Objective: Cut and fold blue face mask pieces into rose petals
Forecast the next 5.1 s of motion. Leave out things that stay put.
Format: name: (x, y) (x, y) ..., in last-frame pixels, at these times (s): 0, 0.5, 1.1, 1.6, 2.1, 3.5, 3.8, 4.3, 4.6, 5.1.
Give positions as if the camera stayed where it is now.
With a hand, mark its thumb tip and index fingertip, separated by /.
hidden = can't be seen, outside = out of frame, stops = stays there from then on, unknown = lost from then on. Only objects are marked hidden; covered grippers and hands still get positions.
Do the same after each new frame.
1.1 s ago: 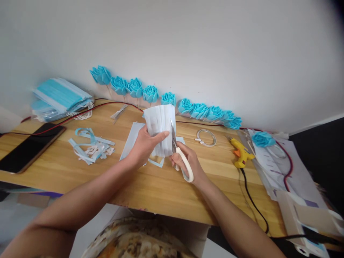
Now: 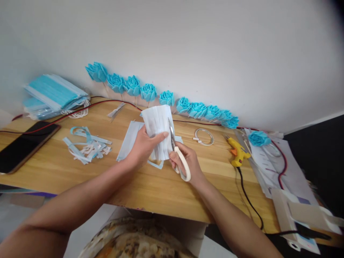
blue and white pleated mask piece: (159, 130) (159, 130) (156, 135) (160, 141) (160, 141) (161, 146) stops
left hand: (169, 132)/(162, 126) (170, 132)/(162, 125) (163, 124)/(159, 125) (169, 130)/(163, 131) (169, 130)/(164, 132) (170, 130)/(163, 132) (172, 133)/(166, 135) stops
right hand: (164, 154)/(171, 156) (164, 153)/(171, 157) (164, 157)/(165, 154) (169, 153)/(163, 146) (167, 152)/(164, 149) (169, 153)/(164, 146) (170, 152)/(165, 147) (169, 152)/(169, 153) (168, 153)/(171, 155) (168, 153)/(172, 157)

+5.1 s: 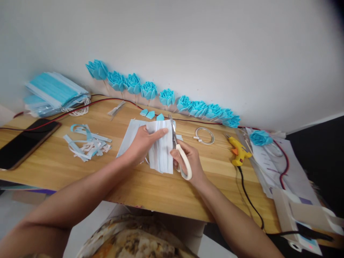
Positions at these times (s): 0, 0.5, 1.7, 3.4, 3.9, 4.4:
blue and white pleated mask piece: (161, 146) (161, 146) (161, 149) (86, 132) (107, 132) (207, 122)
white-handled scissors: (178, 149) (178, 149) (183, 144) (198, 167) stops
left hand: (170, 130)/(165, 132) (171, 129)/(166, 133) (172, 135)/(167, 136) (96, 113)/(92, 111) (108, 112)/(105, 113) (138, 144)/(140, 141)
right hand: (167, 151)/(172, 155) (166, 151)/(171, 155) (177, 142)/(170, 143) (203, 173)/(192, 159) (164, 166)/(162, 133) (206, 127)/(208, 120)

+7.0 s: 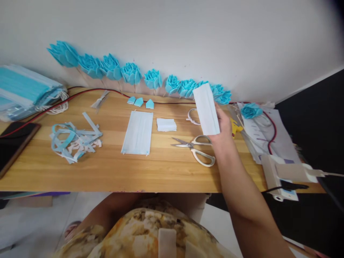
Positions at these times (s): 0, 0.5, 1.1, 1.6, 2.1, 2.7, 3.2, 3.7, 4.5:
blue and white pleated mask piece: (206, 110) (203, 111) (192, 114) (190, 114) (188, 115) (188, 115) (189, 115) (187, 117) (166, 109)
right hand: (209, 102)/(208, 104) (205, 104)/(206, 104) (196, 111)/(195, 104) (196, 114)/(196, 106) (194, 114)/(193, 107) (194, 113)/(192, 107) (194, 113)/(192, 107) (192, 115)/(191, 108) (175, 107)/(172, 106)

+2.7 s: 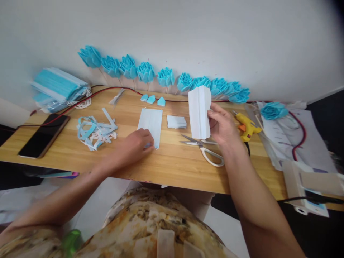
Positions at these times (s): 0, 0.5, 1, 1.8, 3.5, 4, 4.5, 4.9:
blue and white pleated mask piece: (199, 113) (200, 113) (198, 114) (177, 105) (180, 83) (181, 79) (180, 67) (189, 56)
left hand: (151, 144)/(150, 147) (144, 144)/(146, 141) (109, 126)/(113, 121) (175, 96)/(173, 101) (171, 46)/(159, 73) (165, 39)/(153, 70) unknown
right hand: (205, 111)/(204, 104) (205, 111)/(204, 104) (203, 113)/(202, 105) (186, 103)/(183, 103) (210, 51)/(199, 79) (216, 48)/(204, 75) (206, 50)/(213, 81) (222, 41)/(219, 79)

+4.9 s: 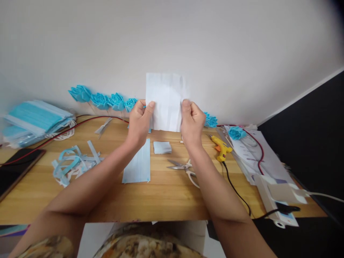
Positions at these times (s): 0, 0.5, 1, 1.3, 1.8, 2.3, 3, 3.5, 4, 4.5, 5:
blue and white pleated mask piece: (166, 102) (168, 100) (167, 106) (165, 106) (166, 117) (165, 123) (164, 122) (165, 119) (158, 117) (168, 114) (168, 112)
right hand: (186, 97)/(190, 118) (188, 97)/(191, 118) (186, 99)/(189, 117) (182, 100)/(188, 117) (179, 101)/(187, 117) (181, 101)/(178, 111) (184, 100)/(184, 117) (187, 100)/(184, 114) (181, 98)/(169, 113) (189, 98)/(185, 114) (191, 98)/(185, 110)

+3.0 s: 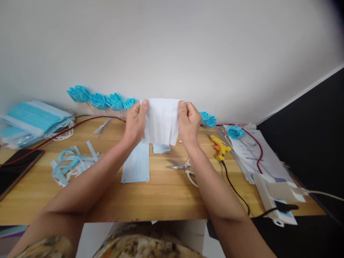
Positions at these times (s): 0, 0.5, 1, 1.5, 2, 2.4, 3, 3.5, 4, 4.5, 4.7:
blue and white pleated mask piece: (162, 121) (163, 119) (156, 117) (167, 113) (167, 111) (168, 104) (160, 120) (160, 141) (156, 138) stops
left hand: (148, 98)/(146, 114) (150, 98)/(141, 115) (141, 93)/(142, 108) (152, 98)/(164, 105) (154, 103)/(152, 109) (155, 103)/(154, 108) (155, 120)/(153, 116) (144, 132)/(149, 135) (146, 136)/(145, 127) stops
right hand: (182, 99)/(183, 117) (185, 100)/(183, 113) (180, 98)/(168, 112) (187, 97)/(183, 113) (189, 97)/(183, 110) (190, 97)/(185, 107) (175, 117)/(174, 117) (176, 132)/(171, 134) (166, 135)/(168, 122) (166, 135)/(167, 128) (167, 135)/(168, 128)

